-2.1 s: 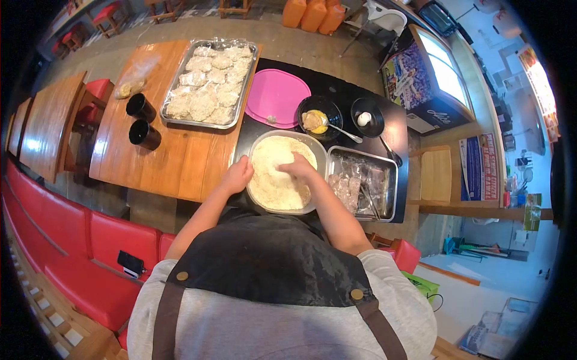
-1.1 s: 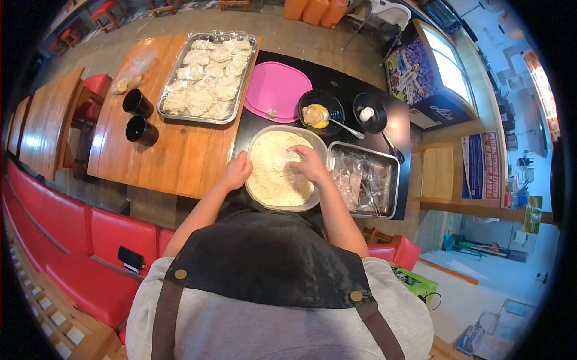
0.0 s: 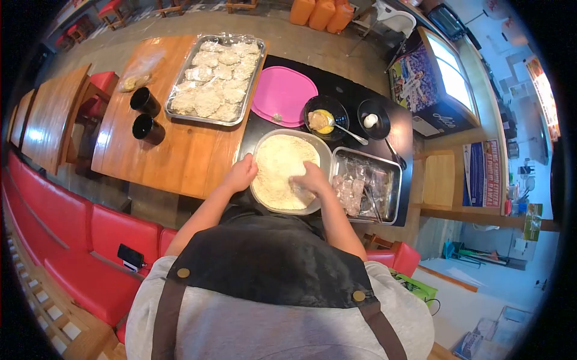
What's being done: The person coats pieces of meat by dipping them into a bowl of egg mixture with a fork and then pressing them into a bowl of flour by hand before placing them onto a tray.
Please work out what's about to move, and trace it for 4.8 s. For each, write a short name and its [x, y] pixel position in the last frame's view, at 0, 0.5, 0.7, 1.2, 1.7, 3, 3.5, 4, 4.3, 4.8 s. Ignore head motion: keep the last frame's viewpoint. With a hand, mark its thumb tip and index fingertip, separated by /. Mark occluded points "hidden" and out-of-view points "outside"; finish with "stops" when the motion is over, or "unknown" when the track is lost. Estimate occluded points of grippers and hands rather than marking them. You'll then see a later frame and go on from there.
flour-coated meat piece: hidden hidden [293, 171] [287, 163] [298, 163] [234, 108] [233, 105] [232, 109] [228, 109] [226, 112]
right hand: [290, 179]/[298, 165] [285, 159]/[290, 156] [286, 162]/[295, 160] [290, 168]/[295, 153] [299, 163]/[301, 155] [235, 103]/[242, 99] [233, 97]/[240, 93] [234, 104]/[240, 101] [226, 100]/[233, 96] [253, 120]/[261, 125]

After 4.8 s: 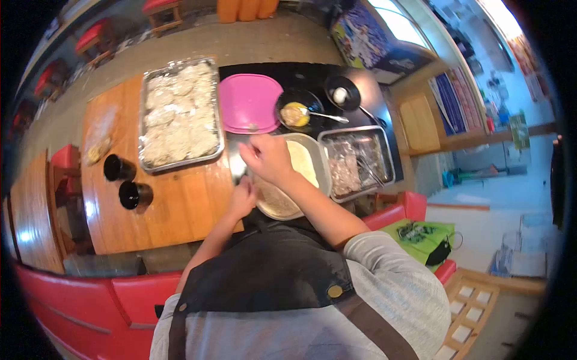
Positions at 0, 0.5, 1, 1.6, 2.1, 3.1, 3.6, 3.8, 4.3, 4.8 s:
metal fork: [328, 116] [328, 116] [323, 111] [325, 103] [321, 111] [328, 112] [325, 110] [322, 114] [315, 104] [332, 109]
left hand: [257, 184]/[251, 183] [253, 177]/[248, 181] [216, 181]/[215, 186] [223, 179]/[221, 186] stops
right hand: [241, 149]/[250, 150] [314, 159]/[312, 151] [331, 108]/[329, 110] [342, 94]/[339, 97] [328, 103]/[326, 105] [342, 107]/[338, 109] [337, 100]/[332, 106] [337, 107]/[334, 109] [330, 96]/[325, 98] [345, 101]/[341, 105]

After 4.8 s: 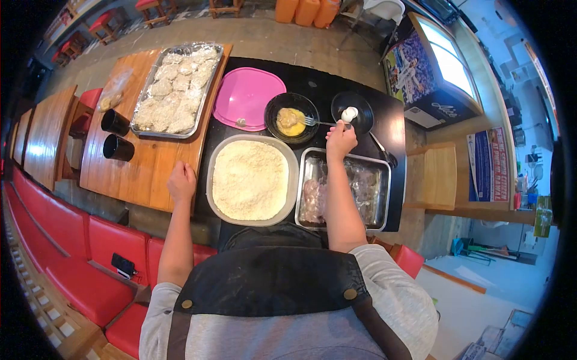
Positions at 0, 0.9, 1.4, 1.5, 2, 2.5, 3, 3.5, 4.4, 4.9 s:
metal fork: [325, 123] [320, 119] [321, 126] [319, 126] [311, 117] [315, 115] [311, 115] [314, 118] [322, 117] [318, 128]
right hand: [341, 118]/[337, 122] [336, 112]/[332, 116] [338, 118]/[333, 122] [337, 118]/[332, 123] [330, 112]/[325, 112] [330, 108]/[326, 109] [320, 107]/[317, 110] [320, 108]/[320, 112] [333, 109]/[331, 111] [337, 123]/[332, 125]

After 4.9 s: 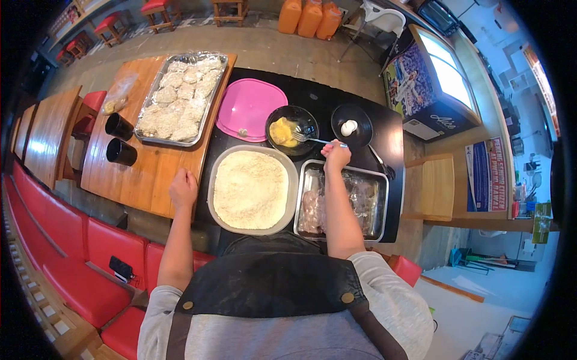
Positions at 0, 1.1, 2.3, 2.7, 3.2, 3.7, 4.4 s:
metal fork: [318, 140] [320, 139] [329, 136] [328, 138] [332, 134] [319, 144] [274, 156]
triangular meat piece: [282, 131] [287, 130] [296, 125] [296, 126] [299, 119] [282, 135] [231, 166]
left hand: [189, 170]/[187, 174] [190, 170]/[187, 175] [197, 191]/[197, 194] [201, 193]/[199, 198] [208, 185]/[205, 190] [183, 180]/[180, 186] [186, 183]/[183, 187]
right hand: [336, 136]/[332, 137] [340, 137]/[336, 137] [347, 135]/[342, 136] [345, 136]/[342, 137] [350, 135]/[346, 135] [344, 141]/[340, 142] [295, 152]/[293, 152]

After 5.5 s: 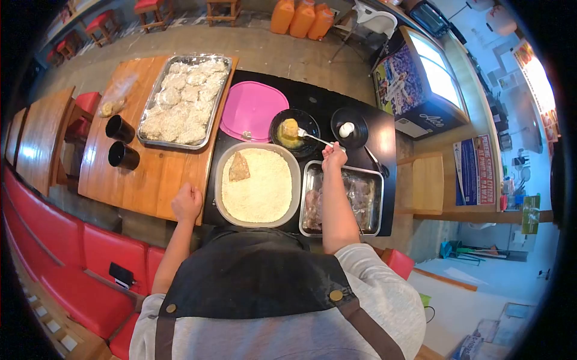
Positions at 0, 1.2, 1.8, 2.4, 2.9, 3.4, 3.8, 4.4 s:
metal fork: [319, 139] [323, 144] [316, 147] [278, 162] [359, 196] [358, 209] [367, 202] [312, 151]
small egg-coated meat piece: [289, 129] [293, 133] [277, 144] [257, 163] stops
right hand: [337, 138]/[334, 140] [343, 144]/[339, 145] [339, 140]/[335, 141] [292, 159]/[293, 158] [378, 191]/[375, 194] [373, 203]/[370, 205] [380, 199]/[377, 198] [319, 153]/[318, 149]

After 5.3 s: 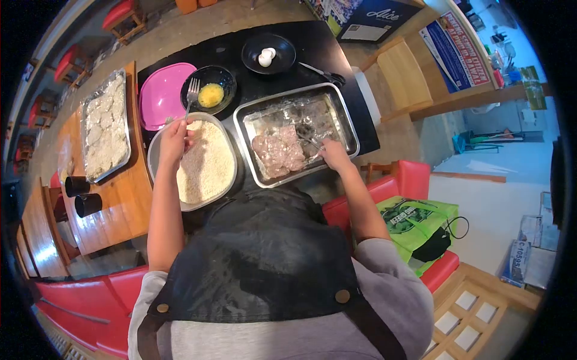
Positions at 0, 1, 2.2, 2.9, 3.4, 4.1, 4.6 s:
metal fork: [189, 104] [172, 122] [175, 117] [173, 121] [173, 120] [173, 121] [165, 127]
metal tongs: [316, 147] [275, 93] [320, 135] [304, 151] [300, 151] [293, 150] [231, 94]
raw pink meat piece: [288, 136] [253, 96] [212, 93] stops
raw pink meat piece: [294, 159] [294, 159] [294, 159] [294, 159] [294, 159] [290, 158] [221, 100]
left hand: [184, 120]/[192, 119] [170, 133]/[176, 130] [175, 131]/[180, 126] [173, 135]/[178, 129] [172, 135]/[177, 129] [172, 135]/[176, 129] [165, 140]/[170, 133]
right hand: [318, 148]/[324, 143] [283, 90]/[285, 90] [329, 131]/[333, 131] [306, 148]/[316, 147] [303, 147]/[313, 148] [294, 146]/[306, 145] [235, 90]/[248, 90]

